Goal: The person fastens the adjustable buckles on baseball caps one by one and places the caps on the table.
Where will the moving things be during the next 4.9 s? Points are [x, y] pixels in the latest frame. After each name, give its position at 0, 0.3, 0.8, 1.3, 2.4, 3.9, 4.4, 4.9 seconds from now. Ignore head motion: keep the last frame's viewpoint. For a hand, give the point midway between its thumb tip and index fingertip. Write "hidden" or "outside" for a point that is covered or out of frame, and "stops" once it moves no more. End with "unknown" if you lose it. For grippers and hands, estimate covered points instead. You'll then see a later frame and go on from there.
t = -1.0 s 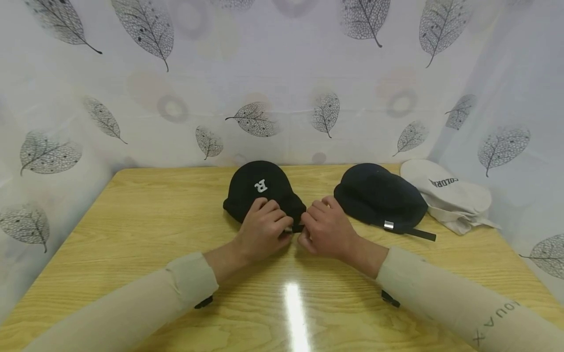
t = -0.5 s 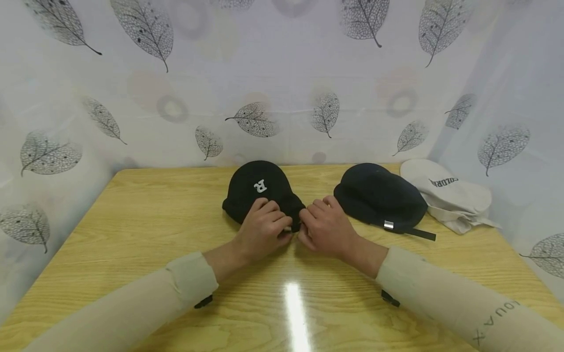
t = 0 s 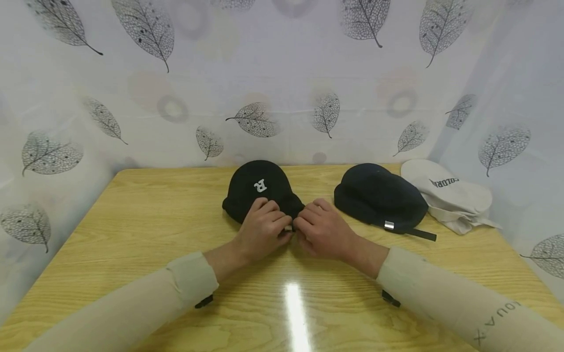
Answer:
left hand: [290, 225] [289, 222] [287, 218] [288, 220] [281, 225] [276, 217] [267, 218] [267, 218]

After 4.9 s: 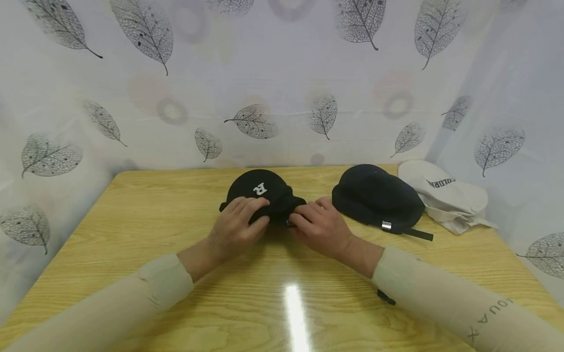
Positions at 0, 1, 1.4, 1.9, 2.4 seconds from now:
black baseball cap with white R logo: [262, 198] [261, 200] [262, 200] [276, 198] [298, 196]
left hand: [266, 219] [268, 223] [249, 216] [257, 209] [279, 203]
right hand: [290, 222] [284, 224] [282, 223] [296, 222] [314, 216]

